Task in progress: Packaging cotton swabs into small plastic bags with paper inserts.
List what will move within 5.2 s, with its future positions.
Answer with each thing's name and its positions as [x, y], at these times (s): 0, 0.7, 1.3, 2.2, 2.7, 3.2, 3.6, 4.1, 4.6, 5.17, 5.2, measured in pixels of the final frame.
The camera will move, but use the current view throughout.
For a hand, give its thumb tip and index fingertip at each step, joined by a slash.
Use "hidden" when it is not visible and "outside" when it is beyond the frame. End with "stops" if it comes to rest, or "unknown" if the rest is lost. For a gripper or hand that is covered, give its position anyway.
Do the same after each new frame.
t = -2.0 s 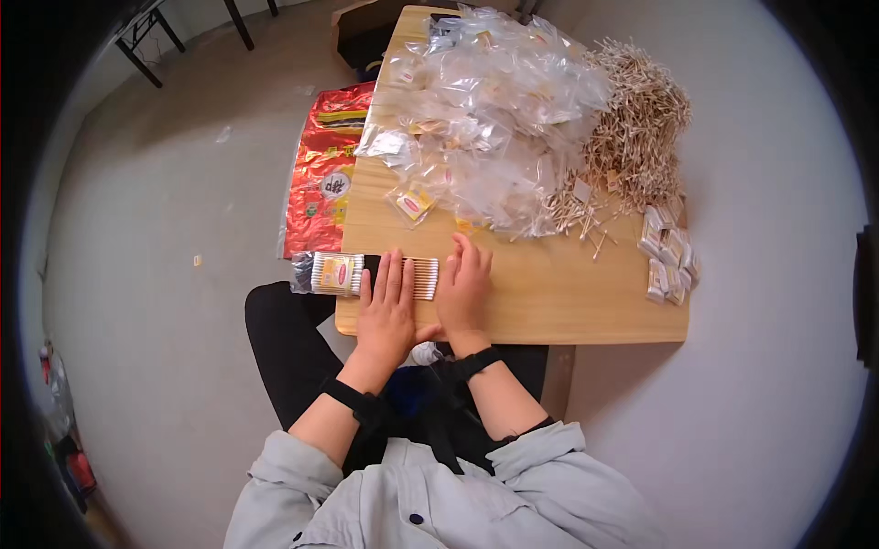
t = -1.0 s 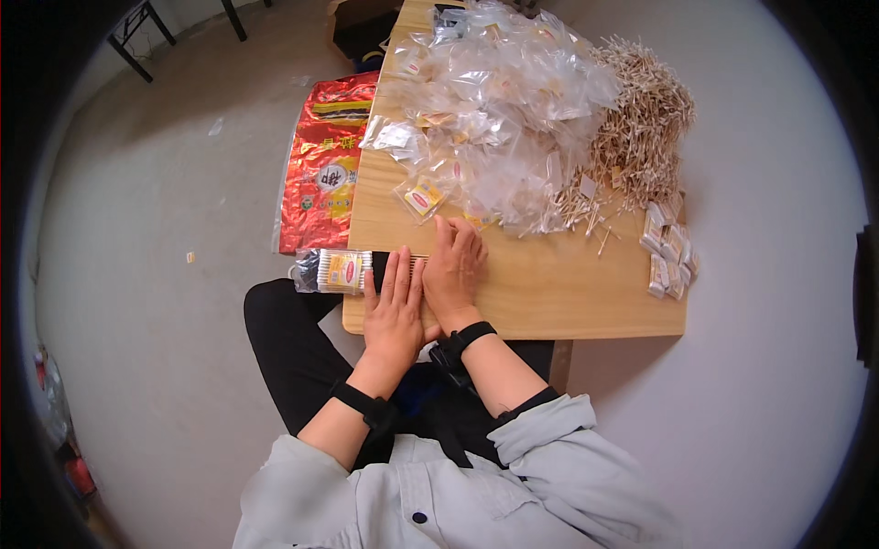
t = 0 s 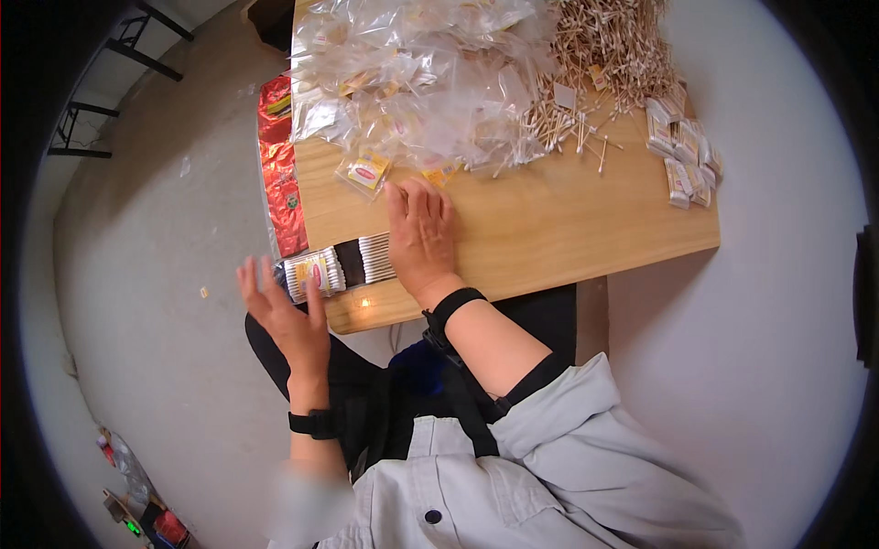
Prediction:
small labeled plastic bag of cotton swabs: [312, 274] [312, 274] [313, 274] [322, 274] [326, 274] [327, 272] stops
row of loose cotton swabs: [378, 257] [381, 253] [370, 258] [365, 261] [365, 261] [359, 263] [356, 264] [356, 266] [369, 262] hidden hidden
left hand: [308, 280]/[266, 256] [404, 293]/[375, 242] [278, 266]/[281, 262] [289, 258]/[317, 250] [294, 257]/[315, 254] [289, 258]/[309, 257] [293, 258]/[311, 258] [291, 261]/[308, 257] [297, 261]/[314, 264] [304, 256]/[320, 267] [303, 256]/[319, 268]
right hand: [398, 215]/[391, 182] [386, 217]/[391, 178] [386, 217]/[383, 182] [380, 220]/[376, 184] [380, 218]/[376, 183] [374, 218]/[360, 185] [372, 219]/[356, 186] [359, 224]/[349, 190] [398, 228]/[395, 203] [346, 242]/[349, 213] [345, 242]/[349, 212]

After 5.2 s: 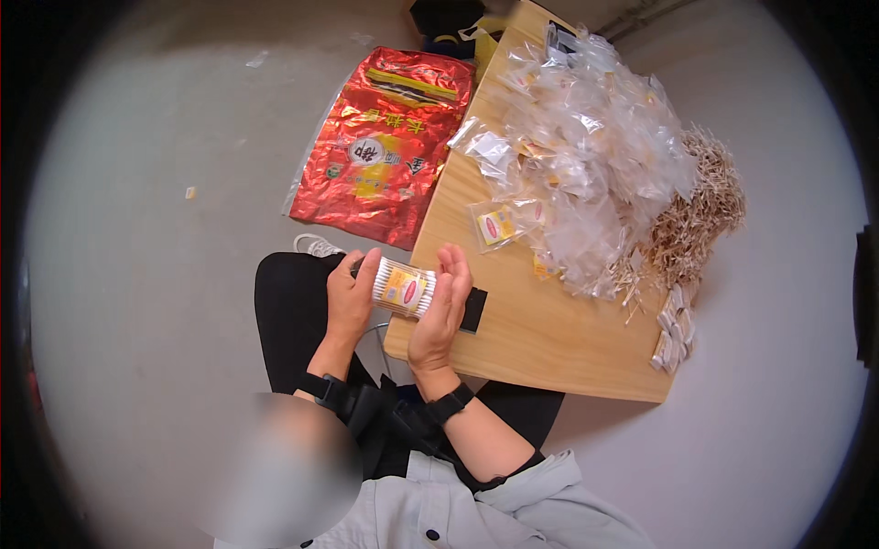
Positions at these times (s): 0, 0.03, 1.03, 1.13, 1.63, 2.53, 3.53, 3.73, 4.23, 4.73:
small labeled plastic bag of cotton swabs: [404, 288] [402, 287] [400, 285] [398, 284] [399, 287] [386, 280] [340, 322] [384, 351] [445, 401] [453, 413]
left hand: [377, 251]/[380, 270] [376, 251]/[378, 270] [364, 253]/[369, 270] [352, 261]/[354, 281] [388, 270]/[381, 261] [395, 271]/[390, 264] [327, 307]/[342, 287] [372, 324]/[388, 318] [437, 378]/[447, 365] [443, 393]/[457, 377]

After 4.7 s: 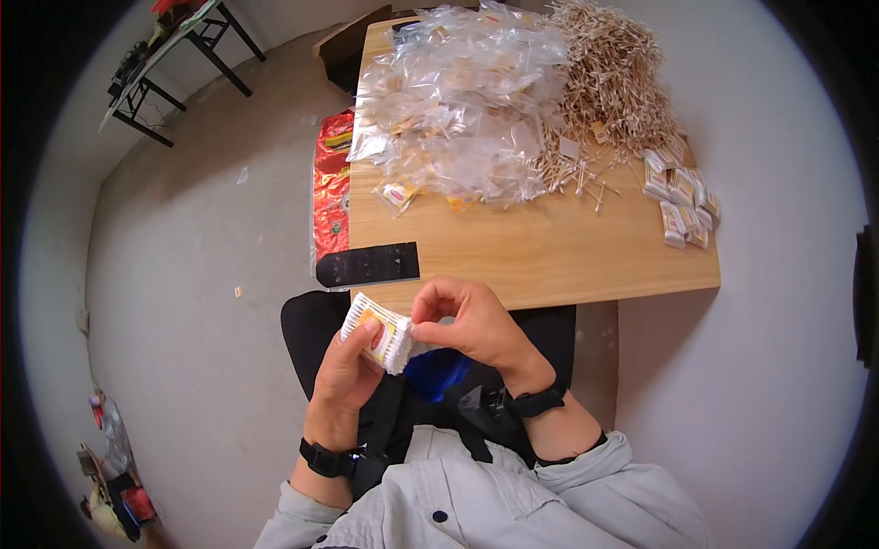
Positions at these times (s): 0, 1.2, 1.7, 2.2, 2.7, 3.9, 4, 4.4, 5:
small labeled plastic bag of cotton swabs: [378, 334] [366, 291] [436, 295] [450, 291] [447, 291] [440, 302] stops
left hand: [368, 321]/[388, 310] [348, 284]/[360, 270] [430, 313]/[419, 295] [438, 295]/[434, 291] [425, 299]/[424, 294] [437, 299]/[434, 294] [439, 301]/[435, 294] [435, 292]/[433, 291] [419, 285]/[432, 290]
right hand: [410, 336]/[414, 322] [408, 306]/[417, 281] [461, 279]/[465, 273] [471, 293]/[472, 285] [472, 289]/[473, 282] [453, 294]/[453, 289] [454, 295]/[455, 290] [446, 282]/[441, 291] [456, 277]/[445, 288]

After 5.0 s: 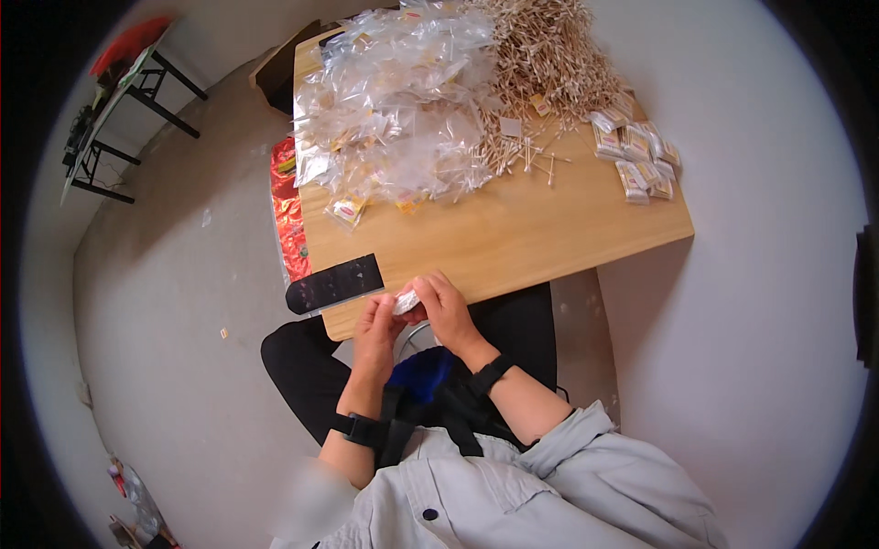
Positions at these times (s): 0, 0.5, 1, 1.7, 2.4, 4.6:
left hand: [384, 295]/[398, 297] [390, 296]/[398, 295] [403, 288]/[398, 290] [409, 306]/[400, 295] [406, 303]/[396, 295] [398, 311]/[391, 300]
right hand: [418, 279]/[410, 292] [415, 278]/[408, 285] [417, 271]/[408, 281] [419, 276]/[406, 285] [416, 277]/[404, 287] [407, 305]/[403, 294]

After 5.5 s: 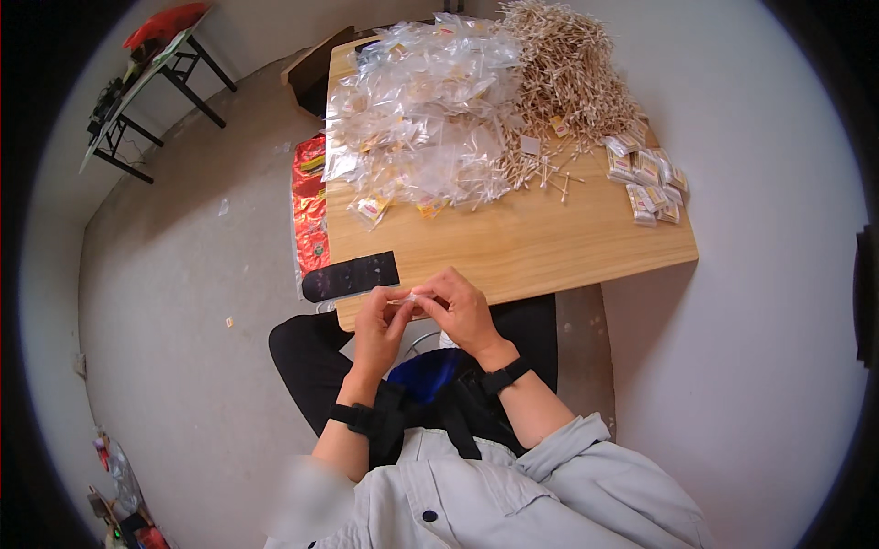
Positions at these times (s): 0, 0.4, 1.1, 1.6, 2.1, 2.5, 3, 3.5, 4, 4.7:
small labeled plastic bag of cotton swabs: [409, 302] [414, 303] [425, 306] [416, 302] [409, 300] [410, 299] [438, 282] [433, 301] [432, 302] [422, 299]
left hand: [411, 306]/[408, 293] [413, 300]/[411, 295] [422, 316]/[421, 295] [417, 310]/[416, 295] [409, 305]/[406, 290] [411, 307]/[405, 295] [434, 304]/[404, 276] [442, 299]/[426, 295] [442, 298]/[424, 291] [434, 294]/[414, 281]
right hand: [421, 301]/[419, 292] [424, 296]/[423, 293] [436, 285]/[423, 295] [426, 304]/[423, 295] [421, 299]/[421, 290] [419, 301]/[418, 291] [463, 280]/[443, 264] [458, 289]/[427, 282] [450, 292]/[423, 283] [440, 293]/[423, 280]

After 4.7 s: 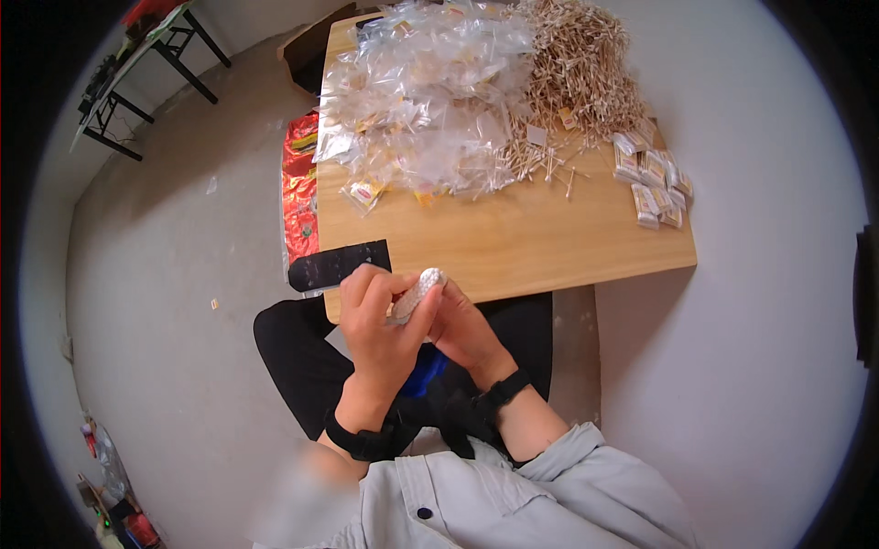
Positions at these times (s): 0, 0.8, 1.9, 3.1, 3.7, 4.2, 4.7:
small labeled plastic bag of cotton swabs: [416, 295] [437, 277] [433, 280] [426, 277] [422, 280] [430, 269] [451, 314]
left hand: [430, 292]/[409, 278] [431, 290]/[425, 270] [429, 275]/[427, 272] [429, 285]/[427, 267] [422, 288]/[417, 273] [417, 294]/[398, 263] [473, 315]/[455, 299]
right hand: [435, 289]/[416, 274] [446, 289]/[443, 268] [440, 276]/[437, 271] [441, 280]/[436, 267] [440, 283]/[438, 273] [450, 273]/[450, 258] [467, 313]/[438, 287]

